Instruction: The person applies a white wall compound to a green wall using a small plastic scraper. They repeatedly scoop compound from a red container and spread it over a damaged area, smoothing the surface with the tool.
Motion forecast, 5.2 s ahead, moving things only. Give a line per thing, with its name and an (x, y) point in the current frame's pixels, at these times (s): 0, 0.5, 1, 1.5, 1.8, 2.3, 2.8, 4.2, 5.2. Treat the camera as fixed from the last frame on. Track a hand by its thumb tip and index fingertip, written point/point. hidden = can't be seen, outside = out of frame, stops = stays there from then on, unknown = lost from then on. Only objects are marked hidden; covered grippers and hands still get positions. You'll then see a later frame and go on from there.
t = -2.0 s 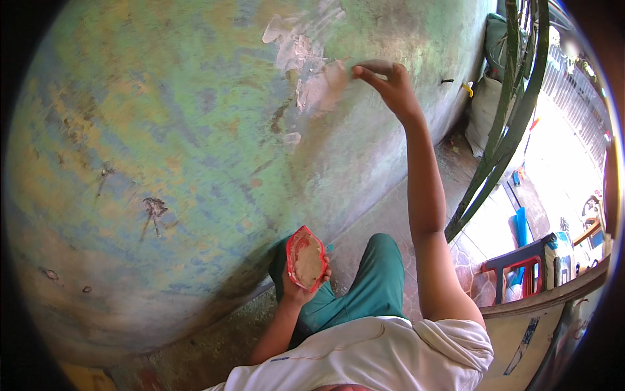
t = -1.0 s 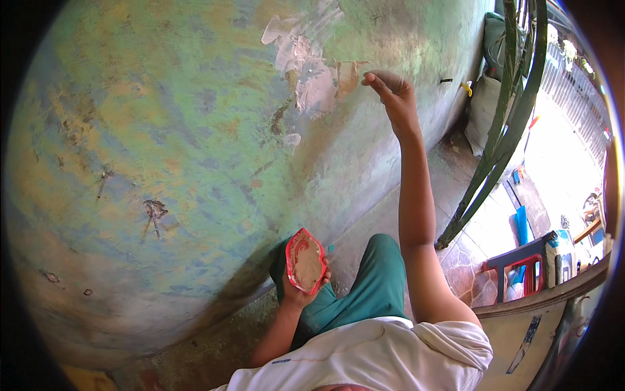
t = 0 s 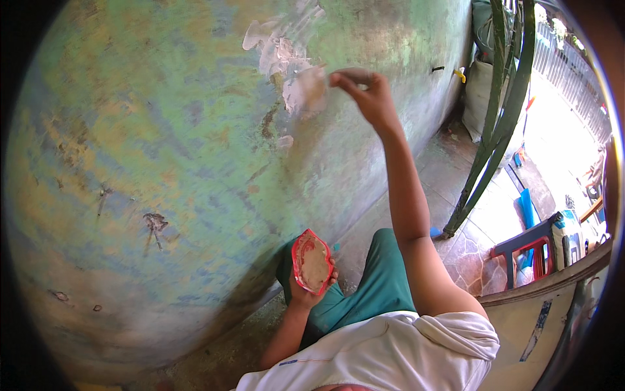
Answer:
translucent plastic scraper: (330, 86) (339, 87) (337, 98) (351, 87) (340, 91) (341, 95) (341, 95) (315, 117) (325, 149)
right hand: (339, 78)/(337, 77) (339, 87)/(336, 85) (342, 93)/(342, 92) (356, 88)/(352, 90) (345, 86)/(344, 84) (342, 90)/(340, 90) (349, 90)/(346, 88) (321, 150)/(306, 114) (331, 159)/(321, 130)

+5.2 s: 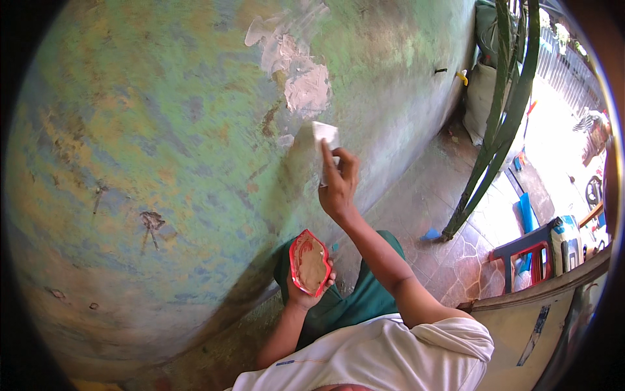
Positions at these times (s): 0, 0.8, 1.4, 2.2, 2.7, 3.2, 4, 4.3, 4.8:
translucent plastic scraper: (326, 149) (346, 108) (341, 105) (310, 113) (310, 132) (327, 95) (326, 102) (335, 116) (317, 119)
right hand: (332, 159)/(323, 130) (360, 106)/(354, 100) (357, 104)/(353, 97) (304, 141)/(296, 114) (308, 160)/(291, 136) (325, 130)/(309, 103) (327, 144)/(311, 113) (327, 146)/(313, 120) (316, 150)/(298, 123)

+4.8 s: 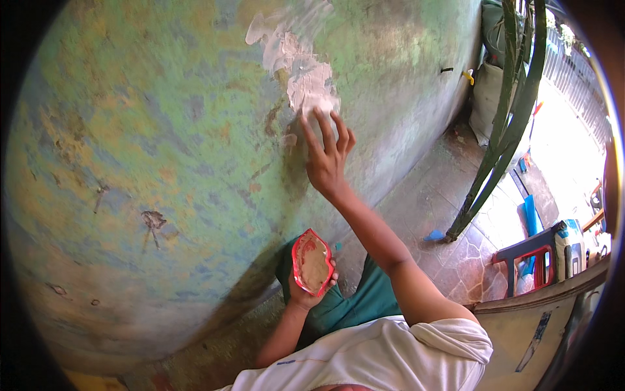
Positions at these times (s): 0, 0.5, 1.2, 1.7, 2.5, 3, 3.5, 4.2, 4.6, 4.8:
red container of wall compound: (312, 263) (312, 263) (312, 263) (314, 262) (313, 261) (312, 263) (314, 243) (293, 276) stops
translucent plastic scraper: (320, 118) (322, 122) (313, 112) (324, 56) (383, 100) (363, 85) (379, 174) (368, 97) (360, 68) (361, 66)
left hand: (298, 257)/(321, 247) (294, 257)/(323, 248) (295, 257)/(323, 249) (295, 258)/(325, 249) (295, 257)/(324, 248) (296, 258)/(323, 251) (294, 244)/(317, 228) (278, 273)/(301, 260) stops
right hand: (319, 149)/(302, 122) (318, 142)/(304, 118) (319, 146)/(299, 118) (332, 86)/(301, 58) (383, 108)/(389, 87) (379, 93)/(380, 76) (389, 179)/(393, 155) (377, 95)/(375, 88) (364, 65)/(363, 60) (366, 61)/(366, 58)

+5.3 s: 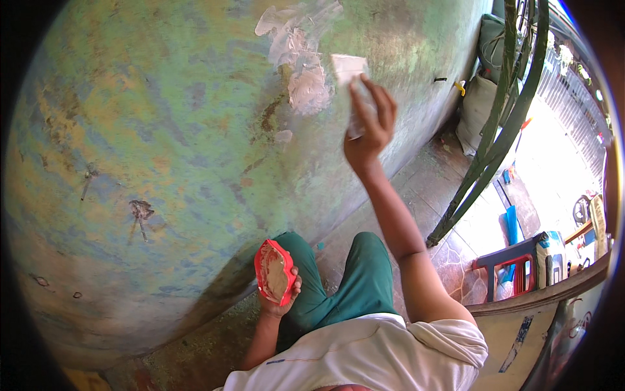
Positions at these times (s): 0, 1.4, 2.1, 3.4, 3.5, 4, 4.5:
translucent plastic scraper: (353, 88) (343, 110) (330, 112) (324, 116) (317, 106) (320, 121) (312, 94)
right hand: (353, 102)/(347, 84) (351, 129)/(329, 107) (328, 133)/(321, 109) (322, 141)/(312, 115) (323, 138)/(310, 111) (319, 142)/(309, 120) (319, 130)/(303, 98)

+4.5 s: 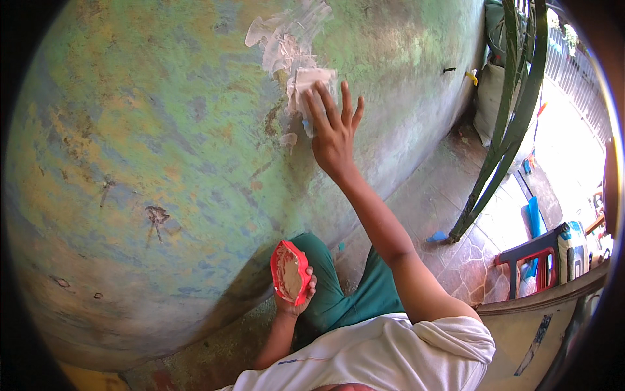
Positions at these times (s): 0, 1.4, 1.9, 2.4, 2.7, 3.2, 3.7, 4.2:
translucent plastic scraper: (315, 96) (310, 129) (333, 97) (303, 109) (287, 149) (373, 91) (293, 135) (355, 98)
right hand: (326, 130)/(307, 100) (318, 147)/(303, 119) (341, 88)/(340, 89) (304, 132)/(299, 99) (287, 167)/(284, 142) (370, 102)/(377, 82) (297, 149)/(296, 126) (353, 121)/(350, 90)

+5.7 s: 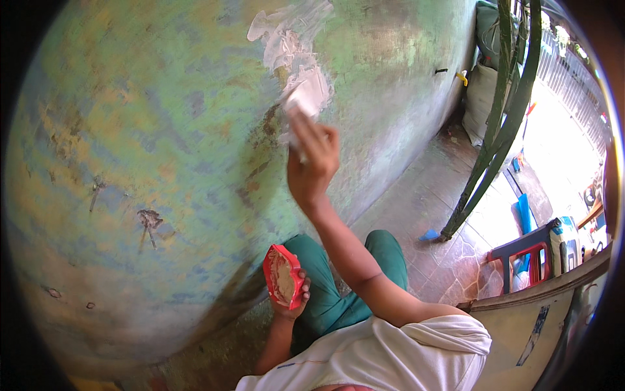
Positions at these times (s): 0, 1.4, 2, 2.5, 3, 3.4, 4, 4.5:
red container of wall compound: (283, 277) (282, 276) (282, 280) (282, 278) (281, 278) (281, 277) (300, 266) (334, 230)
translucent plastic scraper: (301, 117) (308, 104) (286, 122) (323, 117) (336, 113) (319, 123) (387, 145) (400, 212)
left hand: (272, 275)/(293, 257) (271, 274)/(293, 256) (271, 277)/(293, 260) (271, 275)/(292, 258) (270, 276)/(290, 258) (270, 275)/(290, 257) (286, 262)/(309, 248) (313, 221)/(342, 211)
right hand: (297, 143)/(289, 112) (306, 133)/(301, 104) (301, 134)/(295, 107) (312, 133)/(313, 103) (321, 142)/(327, 111) (304, 157)/(302, 129) (399, 156)/(391, 147) (407, 216)/(413, 207)

